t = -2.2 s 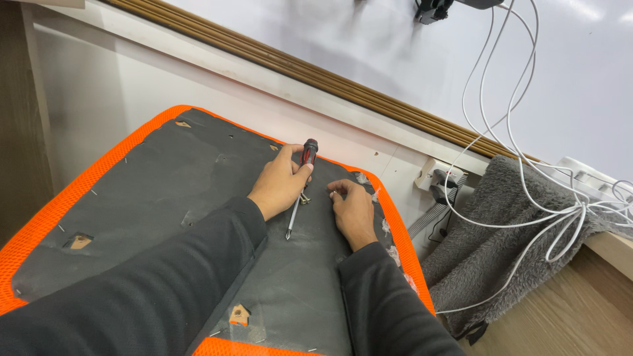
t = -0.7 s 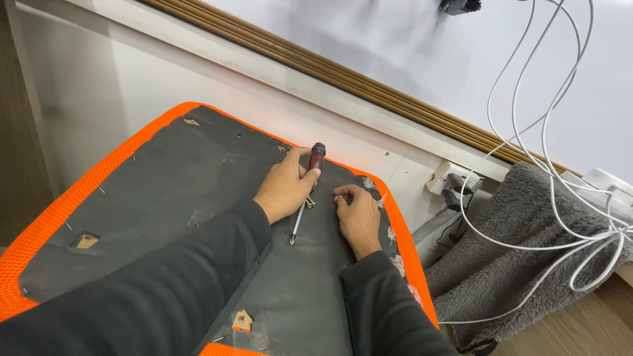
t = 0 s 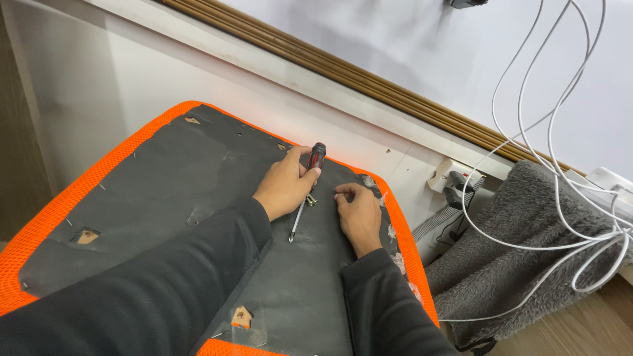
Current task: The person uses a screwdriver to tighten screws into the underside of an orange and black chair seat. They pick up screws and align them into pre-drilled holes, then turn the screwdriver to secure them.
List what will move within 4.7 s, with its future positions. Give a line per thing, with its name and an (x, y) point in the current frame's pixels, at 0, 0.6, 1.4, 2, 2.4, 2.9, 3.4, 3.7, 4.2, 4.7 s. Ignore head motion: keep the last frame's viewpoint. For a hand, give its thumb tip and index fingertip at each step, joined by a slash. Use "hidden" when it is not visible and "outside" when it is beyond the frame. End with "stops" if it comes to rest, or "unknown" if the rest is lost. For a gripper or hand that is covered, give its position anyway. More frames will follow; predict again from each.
red and black screwdriver: (310, 182) (309, 185) (317, 185) (315, 187) (317, 189) (317, 191) (317, 190) (311, 183) (305, 176) (302, 166)
left hand: (316, 171)/(311, 154) (319, 178)/(310, 155) (320, 198)/(318, 177) (319, 200)/(316, 181) (313, 207)/(314, 182) (313, 208)/(316, 181) (310, 206)/(317, 181) (309, 200)/(311, 175) (304, 192)/(304, 169) (302, 195)/(302, 178)

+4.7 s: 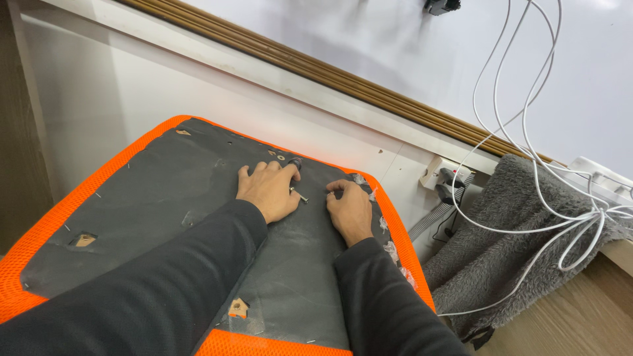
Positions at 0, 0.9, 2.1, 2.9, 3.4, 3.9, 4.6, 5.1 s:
left hand: (295, 196)/(294, 180) (297, 191)/(291, 191) stops

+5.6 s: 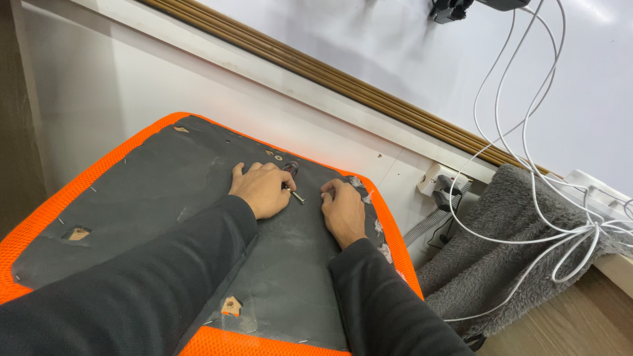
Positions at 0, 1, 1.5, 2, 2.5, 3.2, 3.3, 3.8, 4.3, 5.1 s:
left hand: (287, 193)/(291, 192) (287, 192)/(290, 192) (285, 191)/(291, 191) (286, 191)/(290, 191) (285, 190)/(290, 192) (286, 191)/(290, 191) (285, 191)/(290, 192) (290, 188)/(294, 191) (278, 163)/(284, 162) (259, 164)/(259, 167)

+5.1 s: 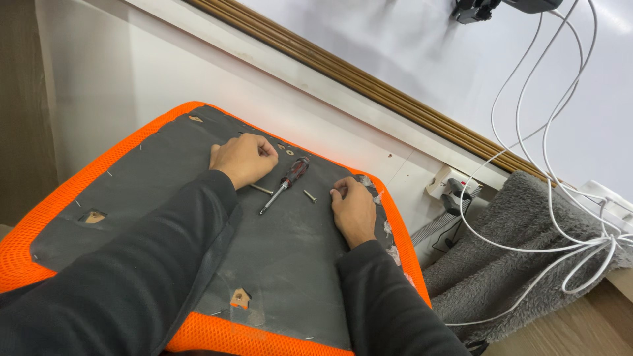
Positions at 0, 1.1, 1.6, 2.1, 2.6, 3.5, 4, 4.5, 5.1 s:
red and black screwdriver: (287, 183) (287, 183) (282, 187) (294, 178) (386, 165) (382, 156) stops
left hand: (272, 160)/(272, 163) (275, 154)/(275, 151) (273, 154)/(267, 151) (270, 154)/(265, 150) (273, 161)/(274, 167) (270, 174)/(278, 174) stops
right hand: (334, 195)/(338, 191) (336, 184)/(342, 185) (276, 166)/(293, 158) (292, 162)/(298, 165) (381, 162)/(396, 164) (369, 161)/(389, 153) (369, 158)/(381, 155) (370, 157)/(390, 150) (370, 153)/(395, 146)

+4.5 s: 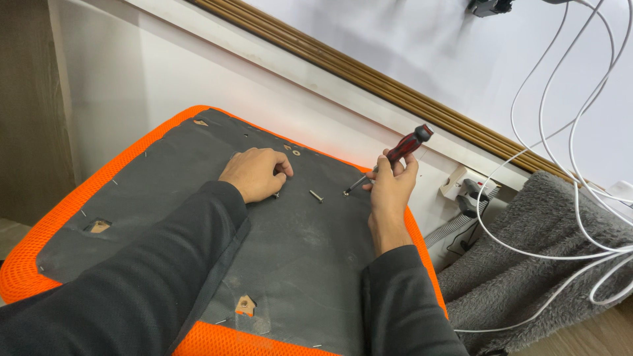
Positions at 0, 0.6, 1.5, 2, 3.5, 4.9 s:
red and black screwdriver: (394, 156) (395, 156) (390, 150) (387, 148) (383, 149) (380, 149)
right hand: (382, 157)/(402, 149) (382, 153)/(408, 145) (379, 152)/(391, 143) (373, 155)/(394, 145) (379, 146)/(406, 110) (376, 140)/(404, 115)

